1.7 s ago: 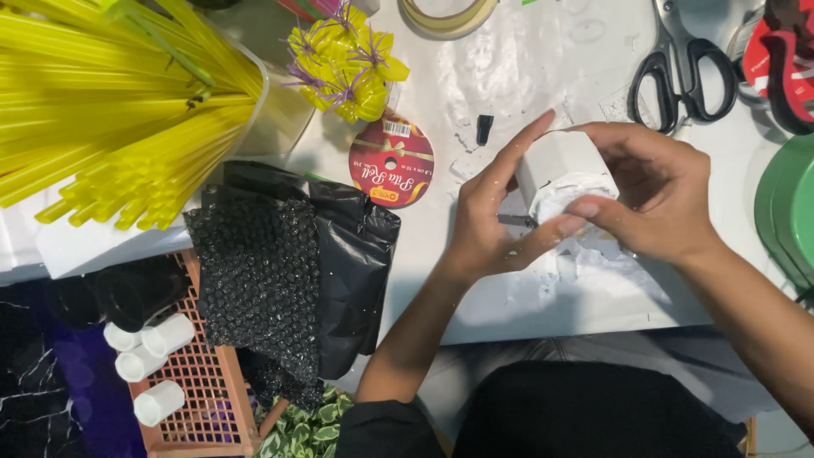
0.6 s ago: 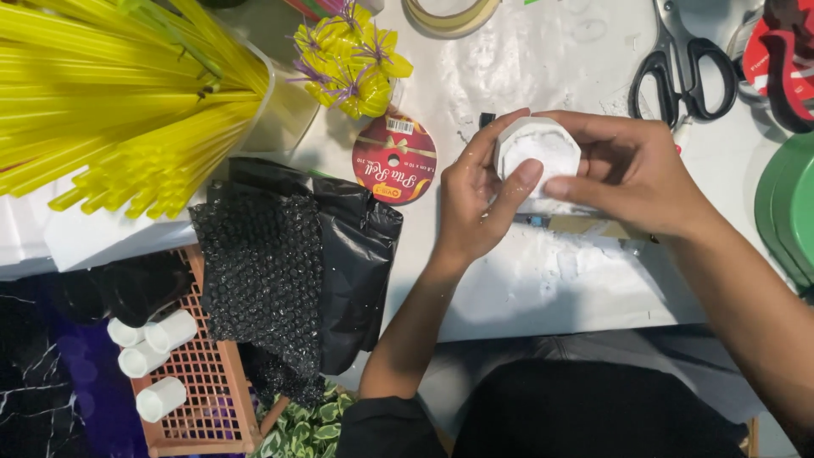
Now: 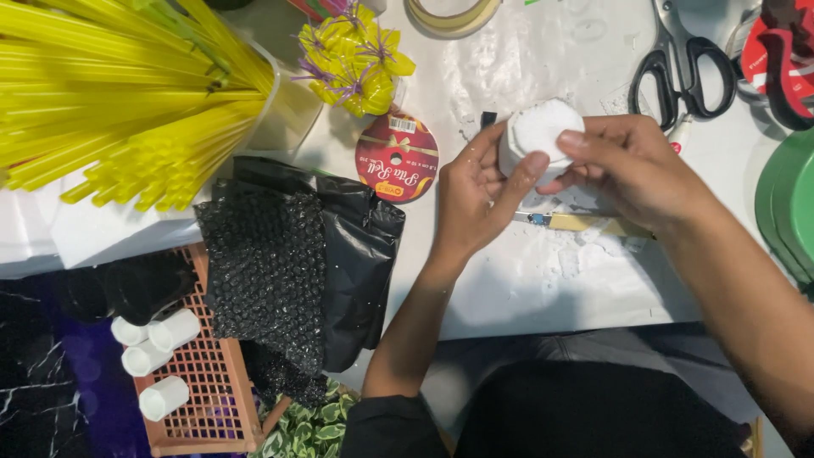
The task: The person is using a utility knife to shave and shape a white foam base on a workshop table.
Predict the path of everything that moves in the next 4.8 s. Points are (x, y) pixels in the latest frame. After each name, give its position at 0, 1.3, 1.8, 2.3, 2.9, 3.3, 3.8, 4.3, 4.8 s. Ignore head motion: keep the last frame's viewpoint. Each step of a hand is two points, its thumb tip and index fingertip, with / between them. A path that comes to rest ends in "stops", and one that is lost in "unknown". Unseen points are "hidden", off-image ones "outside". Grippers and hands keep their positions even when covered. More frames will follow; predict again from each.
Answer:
white faceted pot with foam filling: (542, 144) (470, 136) (452, 136) (471, 142) (485, 147) (489, 146) (489, 152) (460, 142) (441, 144)
yellow utility knife: (585, 223) (655, 165) (687, 128) (690, 141) (674, 149) (737, 166) (774, 173) (623, 292) (621, 166)
left hand: (540, 169)/(519, 114) (491, 145)/(453, 102) (470, 149)/(424, 103) (491, 152)/(453, 105) (505, 157)/(469, 106) (508, 158)/(473, 109) (512, 160)/(478, 111) (478, 156)/(433, 104) (461, 158)/(412, 107)
right hand: (563, 143)/(545, 156) (665, 172)/(675, 163) (662, 167)/(648, 146) (658, 169)/(653, 193) (640, 175)/(638, 161) (719, 155)/(678, 186) (736, 169)/(701, 152) (599, 310)/(571, 319) (579, 192)/(547, 198)

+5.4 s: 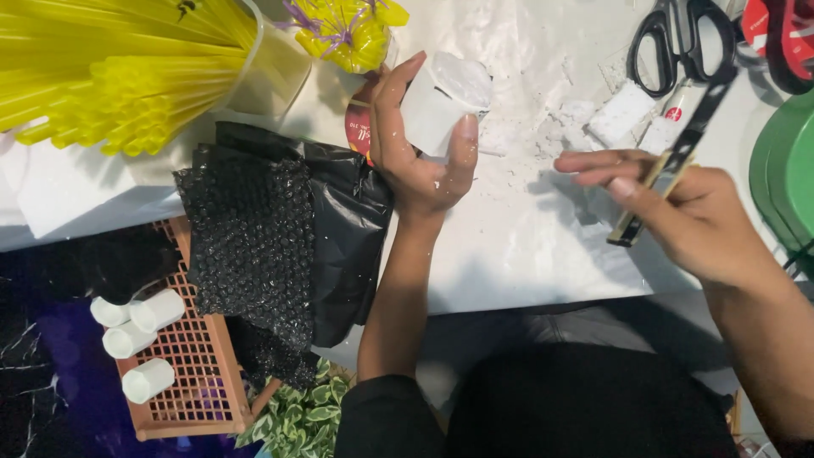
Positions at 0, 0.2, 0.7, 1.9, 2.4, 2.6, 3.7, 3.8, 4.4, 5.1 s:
white faceted pot with foam filling: (444, 104) (461, 106) (530, 225) (538, 219) stops
yellow utility knife: (672, 159) (715, 143) (654, 228) (574, 269) (574, 271) (574, 275) (562, 267) (561, 267) (561, 258) (563, 251)
left hand: (464, 119)/(415, 64) (482, 121)/(440, 63) (553, 238)/(533, 181) (548, 237)/(525, 194) (547, 239)/(521, 197) stops
right hand: (613, 183)/(578, 185) (648, 164)/(616, 140) (635, 231)/(606, 202) (583, 306)/(583, 261) (579, 305)/(579, 263) (579, 302)/(581, 268) (580, 319)/(578, 277) (579, 320)/(576, 278) (567, 302)/(576, 272) (573, 300)/(575, 265)

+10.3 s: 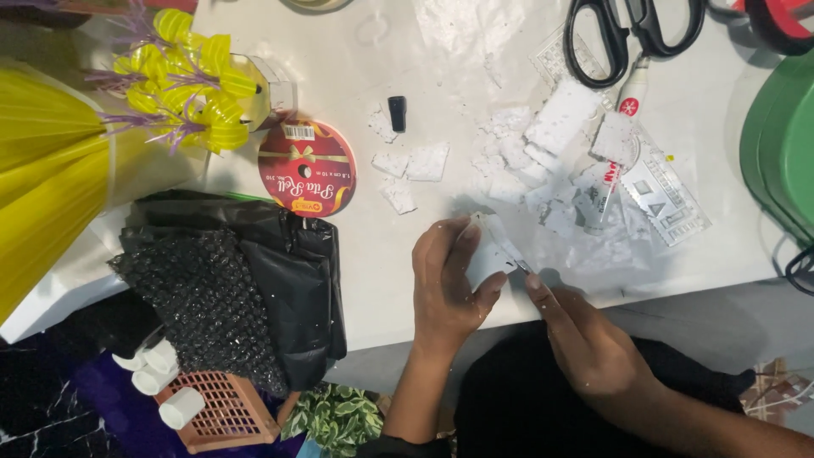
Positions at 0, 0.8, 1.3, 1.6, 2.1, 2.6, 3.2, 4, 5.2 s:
white faceted pot with foam filling: (490, 252) (489, 251) (488, 252) (488, 252) (488, 253) (489, 250) (478, 256) (478, 260) (458, 271)
yellow utility knife: (525, 274) (521, 268) (520, 264) (524, 266) (519, 265) (520, 261) (573, 264) (593, 229) (531, 301)
left hand: (501, 274)/(473, 230) (501, 277)/(473, 232) (499, 273)/(470, 231) (498, 271)/(469, 230) (495, 270)/(471, 232) (497, 271)/(469, 229) (488, 270)/(463, 235) (486, 265)/(468, 236) (485, 290)/(446, 237)
right hand: (548, 321)/(533, 284) (537, 322)/(524, 276) (552, 313)/(529, 276) (557, 327)/(534, 282) (544, 315)/(528, 273) (555, 312)/(528, 270) (584, 287)/(560, 241) (635, 261)/(603, 228) (547, 322)/(531, 293)

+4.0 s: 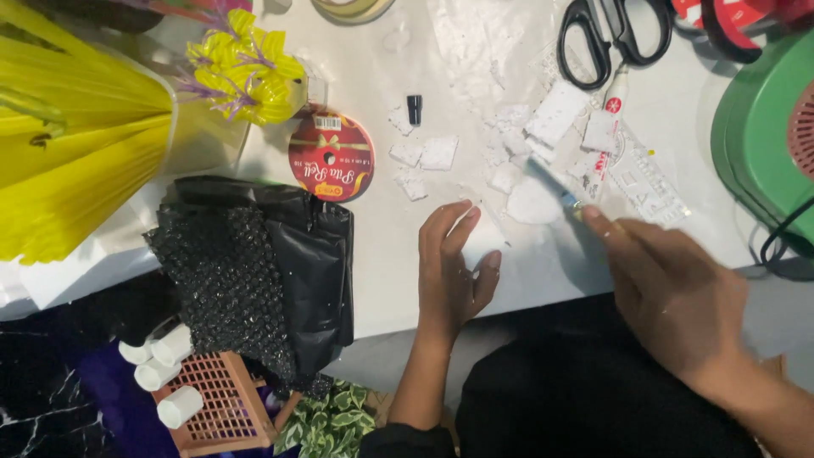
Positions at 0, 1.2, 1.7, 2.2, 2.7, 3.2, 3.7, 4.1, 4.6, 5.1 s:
white faceted pot with foam filling: (482, 239) (463, 248) (473, 259) (477, 264) (471, 266) (477, 269) stops
yellow utility knife: (585, 214) (530, 281) (519, 290) (528, 294) (524, 294) (527, 287) (527, 285) (529, 283) stops
left hand: (489, 246)/(473, 215) (488, 268)/(454, 214) (497, 262)/(456, 227) (501, 268)/(461, 231) (496, 259)/(457, 233) (499, 267)/(465, 235) (497, 270)/(468, 236) (496, 274)/(471, 237) (493, 276)/(468, 240) (504, 276)/(472, 240)
right hand: (624, 244)/(594, 211) (545, 300)/(530, 272) (536, 309)/(530, 292) (541, 310)/(541, 298) (540, 312)/(533, 295) (545, 305)/(537, 287) (545, 303)/(537, 287) (547, 299)/(538, 283) (552, 298)/(543, 285) (545, 293)/(539, 280)

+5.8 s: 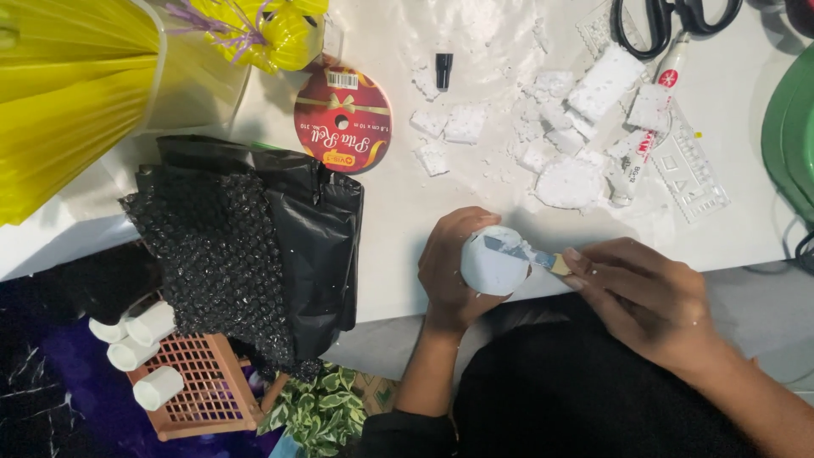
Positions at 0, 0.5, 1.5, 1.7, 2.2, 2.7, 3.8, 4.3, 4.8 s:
white faceted pot with foam filling: (495, 260) (499, 260) (514, 257) (515, 269) (526, 272) (522, 267) (508, 243) (519, 239) (515, 236)
yellow utility knife: (558, 265) (578, 251) (583, 229) (586, 217) (590, 231) (594, 237) (602, 237) (581, 277) (547, 293)
left hand: (524, 263)/(492, 223) (528, 272)/(495, 225) (559, 285)/(549, 221) (552, 288)/(527, 226) (556, 288)/(531, 236) (528, 250)/(529, 228) (543, 261)/(503, 207) (544, 256)/(517, 201) (539, 224)/(499, 201)
right hand: (579, 282)/(569, 268) (589, 268)/(591, 250) (605, 225)/(576, 226) (608, 228)/(579, 219) (611, 229)/(578, 227) (609, 230)/(578, 239) (614, 252)/(595, 227) (588, 292)/(588, 269) (559, 313)/(554, 288)

